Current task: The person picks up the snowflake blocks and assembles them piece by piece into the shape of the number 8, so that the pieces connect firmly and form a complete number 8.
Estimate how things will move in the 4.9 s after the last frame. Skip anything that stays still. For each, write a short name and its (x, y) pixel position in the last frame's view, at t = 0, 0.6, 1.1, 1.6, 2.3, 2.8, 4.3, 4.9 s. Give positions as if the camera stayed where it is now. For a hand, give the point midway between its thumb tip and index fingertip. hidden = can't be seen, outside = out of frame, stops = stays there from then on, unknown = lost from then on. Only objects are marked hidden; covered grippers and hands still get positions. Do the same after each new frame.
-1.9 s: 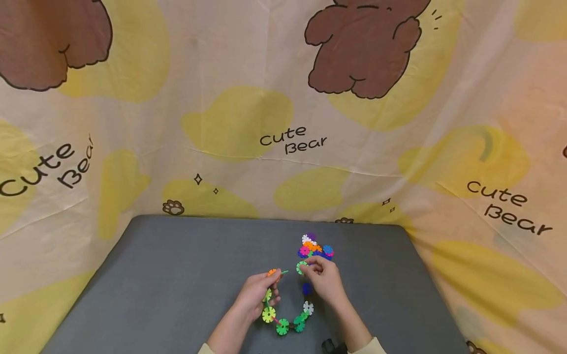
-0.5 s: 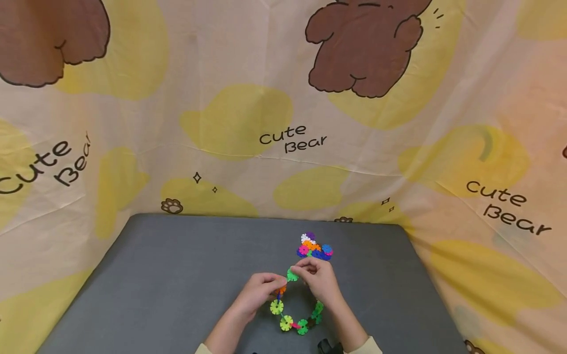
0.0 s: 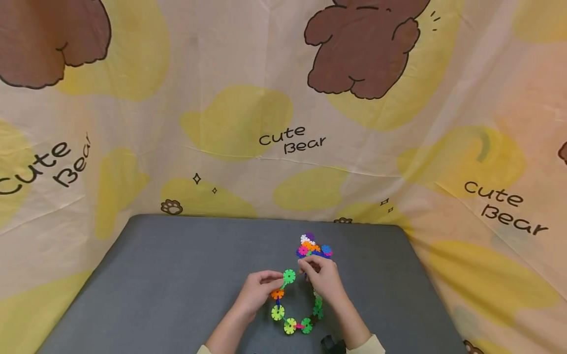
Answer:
light green snowflake block: (289, 276) (282, 276) (282, 275) (281, 278) (281, 276) (284, 280) (282, 277) (277, 277)
dark blue snowflake block: hidden (319, 267) (319, 267) (320, 268) (296, 277) (294, 279) (292, 276) (289, 279)
right hand: (295, 265) (325, 247) (324, 251) (318, 271) (294, 279) (291, 281) (299, 289) (293, 282)

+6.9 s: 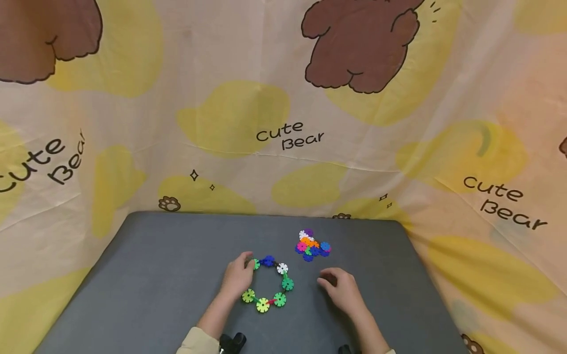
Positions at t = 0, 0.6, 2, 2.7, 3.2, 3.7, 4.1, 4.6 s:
multicolored snowflake block assembly: (268, 283) (266, 283) (265, 271) (270, 269) (272, 269) (273, 272) (271, 272) (260, 274)
dark blue snowflake block: (262, 262) (261, 262) (256, 254) (265, 255) (266, 250) (270, 252) (266, 255) (252, 257)
dark blue snowflake block: (315, 251) (315, 251) (301, 270) (294, 276) (295, 278) (292, 282) (290, 280) (283, 280)
left hand: (250, 256) (282, 304) (282, 284) (283, 283) (284, 284) (285, 289) (283, 286) (274, 285)
right hand: (316, 278) (323, 255) (300, 271) (293, 276) (294, 278) (291, 282) (288, 280) (302, 262)

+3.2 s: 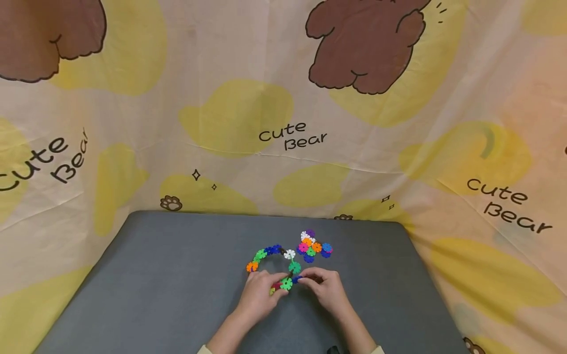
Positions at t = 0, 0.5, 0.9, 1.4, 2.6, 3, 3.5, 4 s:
multicolored snowflake block assembly: (274, 269) (275, 273) (273, 273) (261, 274) stops
light green snowflake block: (260, 256) (264, 257) (260, 259) (246, 263) stops
dark blue snowflake block: (268, 251) (272, 253) (268, 255) (253, 258) stops
dark blue snowflake block: (297, 279) (294, 283) (292, 281) (285, 281) stops
light blue snowflake block: (327, 248) (327, 248) (327, 248) (327, 248) (328, 251) (319, 256) (305, 269) (294, 278)
right hand: (296, 279) (293, 283) (290, 281) (303, 263) (324, 251) (316, 256) (303, 266) (291, 274)

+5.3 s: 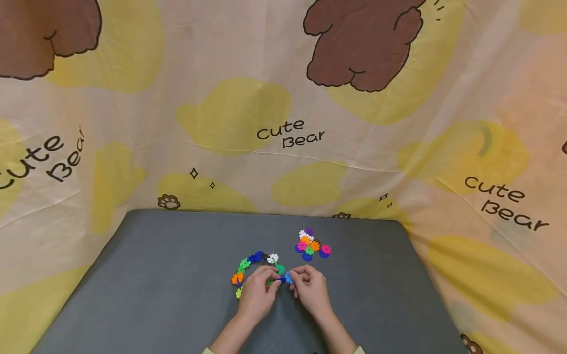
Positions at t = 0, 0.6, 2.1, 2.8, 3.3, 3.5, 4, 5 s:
multicolored snowflake block assembly: (259, 277) (260, 278) (280, 304) (275, 305) (272, 306) (271, 306) (268, 301) (259, 295)
light green snowflake block: (244, 265) (246, 267) (260, 321) (256, 325) (254, 326) (254, 326) (248, 315) (236, 293)
dark blue snowflake block: (283, 280) (284, 280) (294, 279) (291, 278) (289, 280) (288, 279) (287, 275) hidden
light blue snowflake block: (288, 278) (289, 277) (293, 270) (288, 269) (286, 270) (285, 270) (286, 266) (285, 271)
pink snowflake block: (326, 249) (326, 249) (326, 249) (326, 249) (326, 250) (326, 251) (321, 252) (296, 267)
left hand: (278, 281) (279, 281) (282, 269) (282, 273) (279, 274) stops
right hand: (287, 274) (287, 274) (289, 265) (320, 248) (323, 247) (323, 250) (315, 254) (293, 269)

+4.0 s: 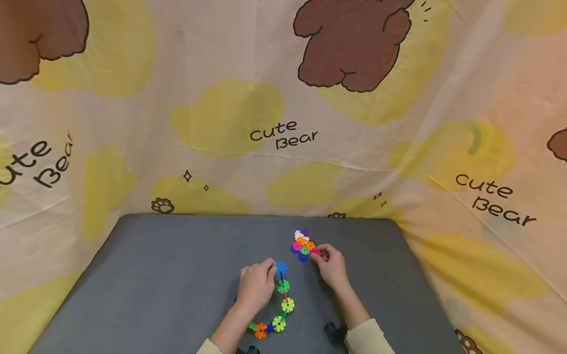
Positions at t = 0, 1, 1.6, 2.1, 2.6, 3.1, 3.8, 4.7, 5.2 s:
multicolored snowflake block assembly: (264, 303) (254, 297) (250, 296) (253, 300) (251, 297) (254, 300) stops
light green snowflake block: (243, 317) (231, 296) (228, 292) (231, 299) (230, 295) (234, 299) (234, 303) (229, 306) (226, 309)
pink snowflake block: (316, 252) (291, 267) (292, 273) (293, 272) (293, 274) (293, 274) (290, 271) (286, 266) (281, 266)
right hand: (310, 254) (288, 270) (288, 275) (288, 274) (290, 277) (288, 276) (285, 275) (314, 251) (314, 262)

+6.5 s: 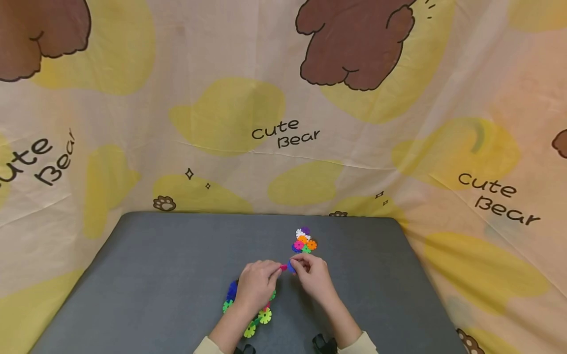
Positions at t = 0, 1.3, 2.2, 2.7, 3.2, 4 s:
orange snowflake block: (312, 245) (312, 245) (311, 244) (309, 247) (308, 254) (299, 264)
right hand: (287, 262) (301, 254) (309, 245) (310, 248) (306, 253) (297, 267)

